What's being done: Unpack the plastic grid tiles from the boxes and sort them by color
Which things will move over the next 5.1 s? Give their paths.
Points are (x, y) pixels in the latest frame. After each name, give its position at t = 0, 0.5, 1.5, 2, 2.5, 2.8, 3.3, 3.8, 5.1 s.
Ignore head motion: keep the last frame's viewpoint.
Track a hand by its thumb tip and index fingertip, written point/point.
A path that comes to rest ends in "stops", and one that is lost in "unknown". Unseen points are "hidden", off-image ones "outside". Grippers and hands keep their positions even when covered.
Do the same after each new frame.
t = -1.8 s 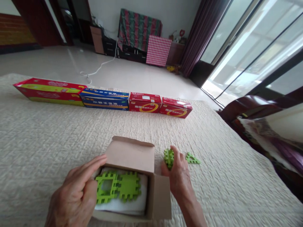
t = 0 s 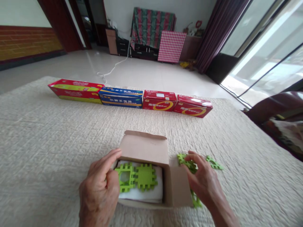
green square window tile: (189, 165) (154, 176) (153, 177) (153, 177) (153, 177) (153, 177) hidden hidden hidden
green square grid tile: hidden hidden (188, 166) (188, 166) (192, 171) (195, 168) (154, 184) (148, 182) (148, 182)
left hand: (109, 169)/(119, 153) (113, 169)/(124, 153) (115, 170)/(124, 154) (115, 169)/(123, 153) (116, 170)/(124, 154) (116, 170)/(125, 154) stops
right hand: (186, 163)/(187, 161) (151, 189)/(153, 191) (188, 186)/(185, 180) (188, 175)/(189, 161) (187, 177)/(187, 164) (194, 172)/(196, 163) (163, 194)/(157, 179) (194, 183)/(190, 170) (195, 206)/(197, 186)

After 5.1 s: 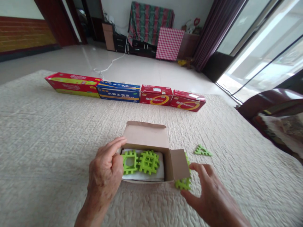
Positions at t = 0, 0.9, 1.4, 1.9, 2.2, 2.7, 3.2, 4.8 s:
green arched window tile: (183, 183) (191, 168) (133, 163) (123, 160) stops
green four-pane tile: hidden hidden hidden hidden hidden (181, 163) (202, 155) (139, 159)
left hand: (117, 153)/(126, 141) (116, 154)/(125, 142) (113, 155)/(126, 142) (114, 152)/(126, 141) (113, 152)/(123, 141) (105, 153)/(113, 140) (106, 151)/(116, 141) (115, 153)/(130, 144)
right hand: (187, 187)/(189, 169) (186, 180)/(191, 158) (141, 171)/(138, 156) (158, 162)/(159, 151) (198, 158)/(194, 152) (190, 175)/(180, 156) (197, 162)/(205, 147) (190, 161)/(188, 151)

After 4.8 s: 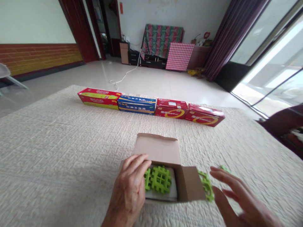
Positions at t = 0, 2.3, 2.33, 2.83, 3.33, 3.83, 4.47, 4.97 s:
green arch cutout tile: hidden (171, 181) (169, 181) (146, 177) (141, 176) stops
green square frame tile: hidden hidden hidden (204, 182) (204, 182) (204, 182) (176, 179) (162, 178)
left hand: (138, 170)/(150, 162) (135, 174)/(148, 162) (135, 174)/(148, 162) (131, 166)/(141, 154) (127, 163)/(137, 155) (133, 169)/(145, 159) (130, 168)/(144, 158) (128, 167)/(142, 158)
right hand: (215, 187)/(211, 174) (164, 190)/(168, 179) (164, 190)/(168, 179) (149, 187)/(150, 177) (181, 173)/(181, 167) (210, 190)/(202, 173) (186, 192)/(182, 175) (190, 184)/(187, 169)

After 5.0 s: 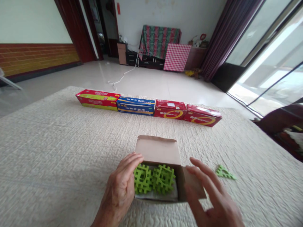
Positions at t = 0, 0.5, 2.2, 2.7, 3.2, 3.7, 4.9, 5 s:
white and red cardboard box: (157, 174) (157, 174) (157, 174) (157, 175) (158, 176) (158, 180) (165, 195) (164, 194)
left hand: (130, 169)/(144, 160) (132, 170)/(142, 160) (113, 163)/(118, 153) (129, 169)/(131, 155) (132, 168)/(126, 147) (128, 169)/(134, 157) (138, 189)/(146, 165) (138, 190)/(146, 166)
right hand: (191, 185)/(188, 169) (227, 182)/(227, 170) unknown

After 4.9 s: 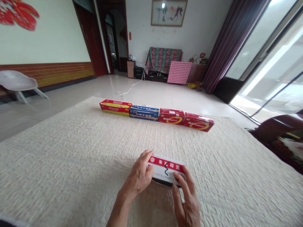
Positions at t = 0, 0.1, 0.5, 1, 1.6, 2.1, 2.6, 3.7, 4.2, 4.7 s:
white and red cardboard box: (166, 171) (165, 170) (166, 169) (167, 169) (168, 170) (168, 169) (168, 166) (163, 164) (160, 164) (160, 168)
left hand: (148, 165)/(153, 151) (148, 165)/(153, 151) (149, 163)/(157, 152) (158, 169)/(162, 162) (162, 176)/(169, 162) (162, 177)/(166, 159) (165, 174)/(166, 158) (152, 155)/(148, 137) (141, 152)/(143, 147) (140, 155)/(141, 159)
right hand: (175, 185)/(173, 173) (175, 187)/(175, 175) (174, 182)/(174, 171) (177, 179)/(175, 170) (177, 181)/(176, 172) (179, 178)/(178, 169) (178, 172)/(182, 162) (188, 164)/(183, 162) (186, 168)/(182, 165) (181, 168)/(177, 163)

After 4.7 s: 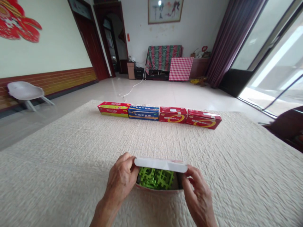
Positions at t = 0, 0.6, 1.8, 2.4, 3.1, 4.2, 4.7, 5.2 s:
white and red cardboard box: (160, 175) (161, 170) (163, 176) (163, 173) (139, 165) (139, 161) (142, 160) (142, 160)
stack of green square tiles: hidden hidden hidden (168, 179) (161, 149) (154, 142) stops
stack of mixed green tiles: (147, 177) (147, 177) (147, 177) (147, 177) (147, 177) (147, 177) (132, 165) (131, 165)
left hand: (136, 161)/(139, 165) (139, 163)/(147, 153) (138, 178)/(149, 159) (141, 175)/(149, 158) (115, 168)/(123, 152) (117, 166)/(125, 149) (120, 164)/(128, 150) (119, 161)/(128, 150)
right hand: (185, 175)/(180, 169) (183, 174)/(180, 163) (186, 184)/(181, 171) (171, 182)/(172, 176) (162, 147)/(165, 144) (149, 165)/(147, 163) (130, 161)/(134, 167) (127, 168)/(130, 168)

